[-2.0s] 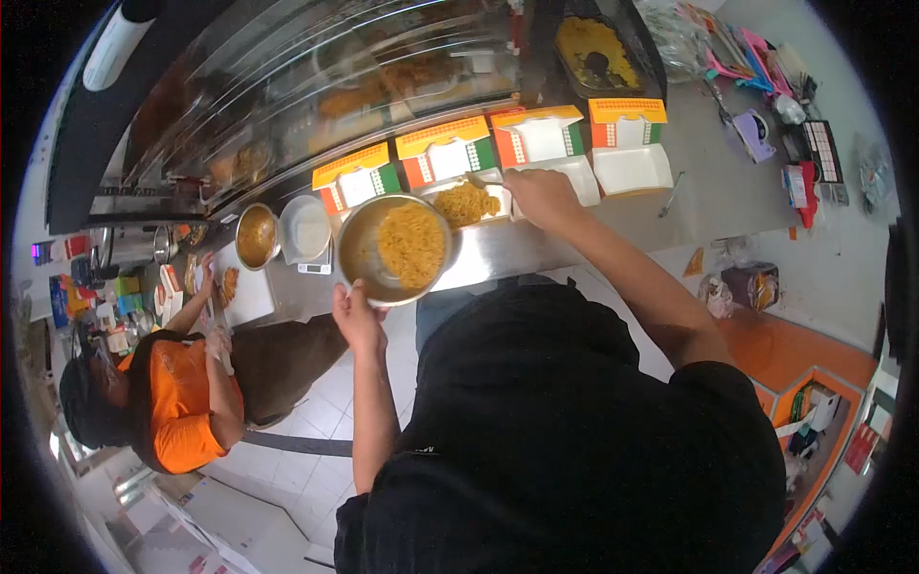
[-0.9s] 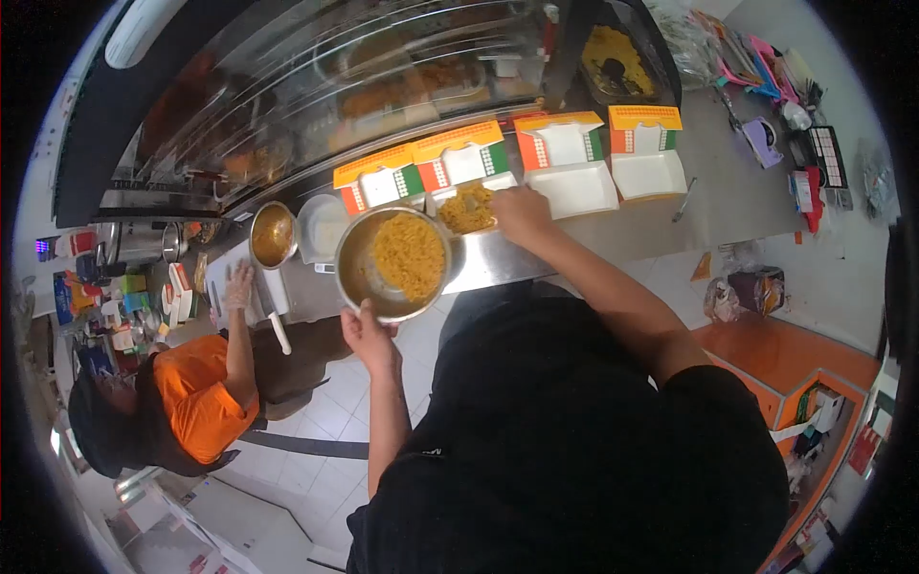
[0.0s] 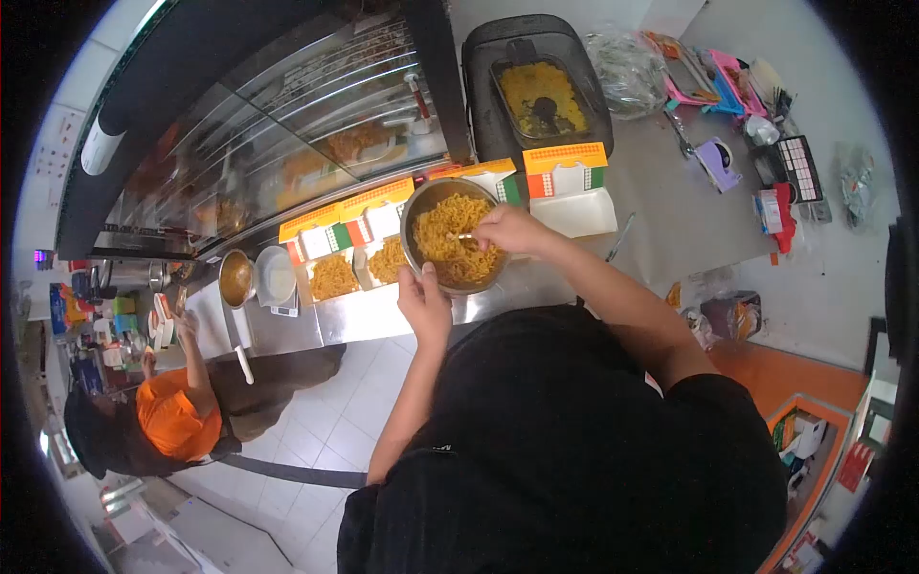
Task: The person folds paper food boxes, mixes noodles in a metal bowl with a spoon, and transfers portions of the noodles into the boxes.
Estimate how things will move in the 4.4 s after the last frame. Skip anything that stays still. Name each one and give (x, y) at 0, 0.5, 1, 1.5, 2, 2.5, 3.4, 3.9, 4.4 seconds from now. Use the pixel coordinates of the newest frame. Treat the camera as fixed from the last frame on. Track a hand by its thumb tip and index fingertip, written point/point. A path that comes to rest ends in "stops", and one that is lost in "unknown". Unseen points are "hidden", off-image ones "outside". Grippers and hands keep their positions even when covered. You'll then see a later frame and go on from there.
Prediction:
metal bowl of noodles: (455, 235) (447, 245) (461, 235) (442, 236) (444, 242) (436, 251) (442, 247) (435, 248) (432, 256)
metal spoon: (462, 237) (482, 218) (482, 241) (489, 225) (486, 228) (502, 231) (477, 249) (479, 238) (483, 242)
left hand: (428, 265)/(428, 281) (422, 275)/(424, 283) (442, 268)/(446, 284) (432, 269)/(437, 284) (433, 277)/(437, 294) (421, 284)/(425, 301) (425, 282)/(427, 301) (417, 283)/(419, 300) (415, 290)/(418, 308)
right hand: (476, 234)/(481, 248) (499, 227)/(504, 229) (490, 238)/(497, 247) (510, 234)/(516, 232) (503, 239)/(509, 241) (520, 237)/(527, 237) (500, 264)/(503, 263) (498, 249)/(504, 249) (512, 247)/(516, 250)

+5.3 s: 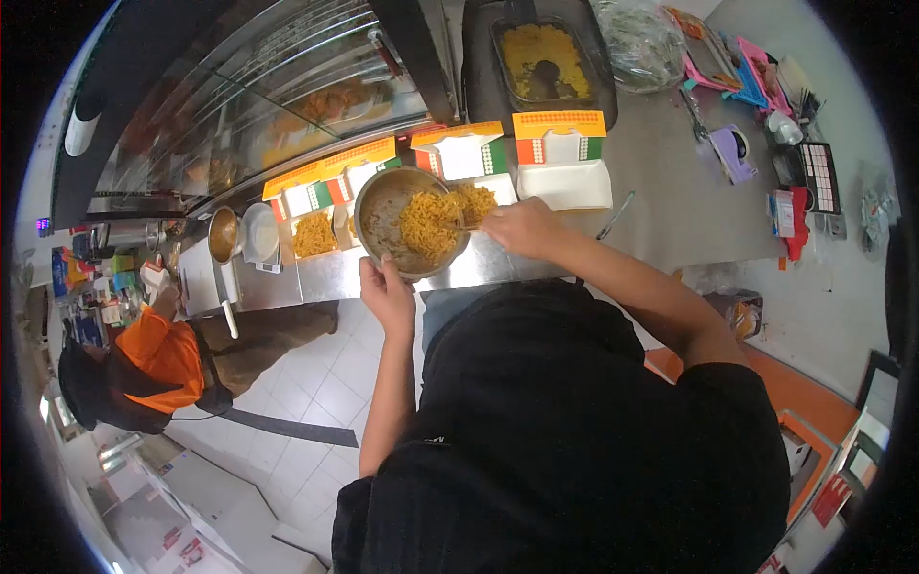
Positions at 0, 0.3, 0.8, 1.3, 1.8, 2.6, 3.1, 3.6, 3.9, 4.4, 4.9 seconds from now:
metal bowl of noodles: (411, 222) (417, 226) (417, 226) (407, 239) (365, 269) (510, 160) (546, 180) stops
metal spoon: (465, 227) (479, 210) (476, 212) (487, 204) (475, 213) (548, 186) (593, 184) (594, 185) (588, 191) (598, 187) (573, 198)
left hand: (386, 254)/(387, 273) (386, 254)/(388, 274) (384, 252)/(384, 268) (374, 267)/(374, 284) (344, 310)/(346, 317) (477, 190)/(471, 210) (526, 208)/(523, 220) (534, 210)/(533, 223) stops
right hand: (492, 231)/(497, 229) (503, 218)/(510, 216) (502, 219)/(508, 216) (498, 209)/(506, 208) (488, 212)/(494, 218) (565, 189)/(574, 197) (610, 190)/(615, 197) (608, 189)/(610, 195) (605, 195)/(608, 199) (622, 197)/(624, 202) (590, 204)/(593, 208)

